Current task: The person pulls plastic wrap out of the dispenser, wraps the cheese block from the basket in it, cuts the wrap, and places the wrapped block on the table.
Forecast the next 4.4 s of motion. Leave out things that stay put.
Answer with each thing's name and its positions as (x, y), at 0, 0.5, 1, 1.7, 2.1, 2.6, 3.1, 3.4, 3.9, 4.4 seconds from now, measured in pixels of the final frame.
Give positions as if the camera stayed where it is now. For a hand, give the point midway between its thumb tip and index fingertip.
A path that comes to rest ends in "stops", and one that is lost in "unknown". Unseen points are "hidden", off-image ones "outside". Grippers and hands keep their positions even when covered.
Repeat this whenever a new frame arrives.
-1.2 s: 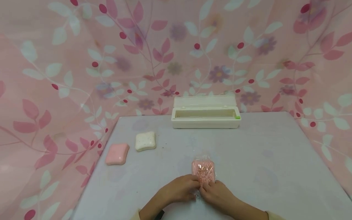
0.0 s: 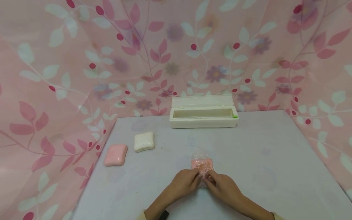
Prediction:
pink block in clear plastic wrap: (202, 170) (202, 171) (201, 170) (202, 170) (201, 170) (201, 170) (196, 168) (196, 169) (196, 168) (202, 165)
left hand: (198, 180) (201, 176) (202, 182) (203, 185) (214, 178) (213, 184) (200, 178) (201, 173) (201, 177) (200, 172)
right hand: (204, 182) (203, 180) (206, 185) (208, 185) (220, 159) (223, 160) (222, 164) (222, 163) (222, 164) (218, 170)

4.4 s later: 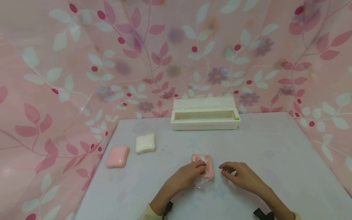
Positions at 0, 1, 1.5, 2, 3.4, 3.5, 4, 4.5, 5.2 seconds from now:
left hand: (201, 174) (200, 184) (198, 182) (196, 171) (203, 170) (203, 171) (198, 180) (198, 175) (199, 164)
right hand: (219, 172) (205, 188) (208, 183) unknown

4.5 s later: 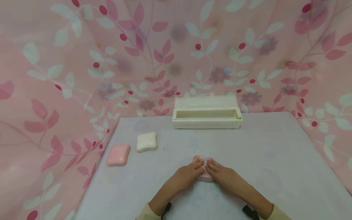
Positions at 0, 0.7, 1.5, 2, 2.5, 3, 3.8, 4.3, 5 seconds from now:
pink block in clear plastic wrap: (204, 168) (208, 170) (226, 170) (230, 169) (214, 175) (214, 176) (232, 168) (266, 155) (268, 154)
left hand: (199, 175) (201, 163) (209, 164) (209, 164) (212, 171) (211, 176) (211, 172) (203, 171) (188, 153)
right hand: (210, 173) (213, 165) (229, 161) (236, 162) (220, 167) (216, 172) (236, 161) (271, 149) (269, 139)

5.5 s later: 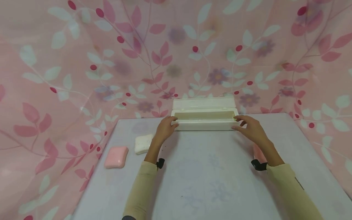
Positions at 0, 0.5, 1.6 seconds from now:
right hand: (233, 124) (218, 120) (219, 117)

